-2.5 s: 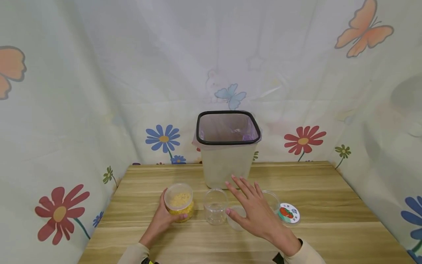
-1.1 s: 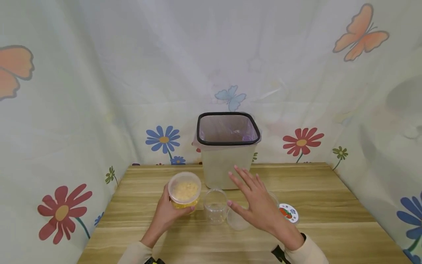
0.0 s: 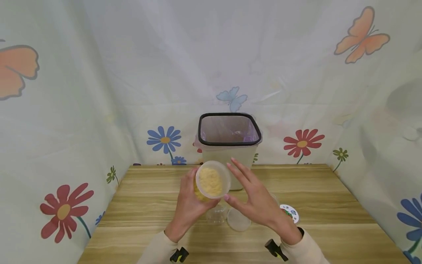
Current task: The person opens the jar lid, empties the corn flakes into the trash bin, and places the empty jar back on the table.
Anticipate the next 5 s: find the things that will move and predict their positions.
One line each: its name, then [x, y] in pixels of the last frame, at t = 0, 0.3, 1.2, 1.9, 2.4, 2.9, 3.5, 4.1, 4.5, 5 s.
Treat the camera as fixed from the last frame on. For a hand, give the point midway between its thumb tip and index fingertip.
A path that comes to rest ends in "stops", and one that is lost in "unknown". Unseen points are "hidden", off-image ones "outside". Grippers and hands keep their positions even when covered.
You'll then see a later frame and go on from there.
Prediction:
translucent round jar lid: [213, 180] [219, 179] [231, 185] stops
left hand: [213, 181] [218, 181] [227, 184] stops
right hand: [229, 179] [228, 177] [226, 177] [227, 182] [227, 189] [228, 190] [230, 178] [230, 189] [231, 177] [229, 177]

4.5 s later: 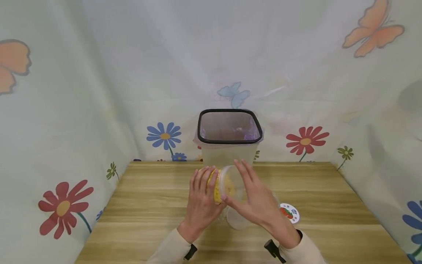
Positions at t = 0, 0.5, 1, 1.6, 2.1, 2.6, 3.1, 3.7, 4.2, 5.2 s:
clear plastic jar of corn flakes: [216, 184] [214, 185] [215, 186] [219, 183] [217, 183] [217, 185] [218, 184] [218, 184] [216, 185] [203, 183]
translucent round jar lid: [232, 184] [229, 185] [229, 186] [234, 181] [232, 181] [232, 183] [234, 183] [233, 183] [232, 183] [240, 187]
left hand: [227, 183] [226, 184] [227, 186] [232, 184] [229, 183] [230, 184] [229, 183] [230, 183] [229, 183] [207, 181]
right hand: [230, 177] [228, 177] [229, 188] [236, 172] [230, 176] [231, 184] [234, 176] [231, 174] [228, 181] [235, 187]

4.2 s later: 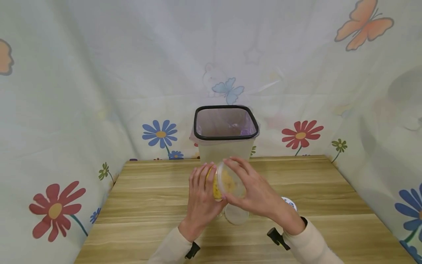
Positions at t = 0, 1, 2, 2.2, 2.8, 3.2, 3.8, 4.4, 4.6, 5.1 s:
clear plastic jar of corn flakes: [214, 181] [200, 179] [168, 188] [162, 189] [142, 191] [133, 194] [131, 195] [132, 196] stops
translucent round jar lid: [230, 179] [238, 184] [206, 200] [199, 202] [185, 205] [177, 209] [171, 213] [177, 215] stops
left hand: [227, 179] [205, 178] [174, 185] [168, 186] [150, 188] [140, 189] [137, 190] [139, 192] stops
right hand: [226, 177] [234, 182] [204, 200] [199, 201] [183, 205] [177, 208] [171, 213] [177, 214] stops

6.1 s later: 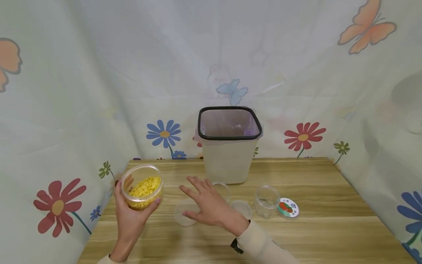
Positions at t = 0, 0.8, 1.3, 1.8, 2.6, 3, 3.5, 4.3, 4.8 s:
clear plastic jar of corn flakes: [142, 188] [163, 172] [175, 159] [185, 148] [189, 136] [189, 135] [191, 133] [200, 121] [197, 118]
left hand: [149, 185] [168, 171] [180, 159] [190, 148] [193, 138] [194, 136] [194, 134] [204, 123] [199, 120]
right hand: [186, 197] [210, 181] [231, 162] [243, 147] [254, 126] [255, 120] [256, 120] [259, 122] [259, 122]

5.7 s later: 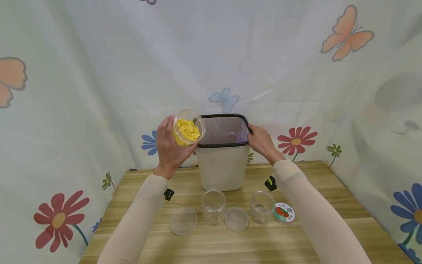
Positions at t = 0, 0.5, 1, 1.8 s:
clear plastic jar of corn flakes: [187, 128] [193, 125] [198, 122] [200, 117]
left hand: [190, 129] [197, 127] [202, 122] [206, 117]

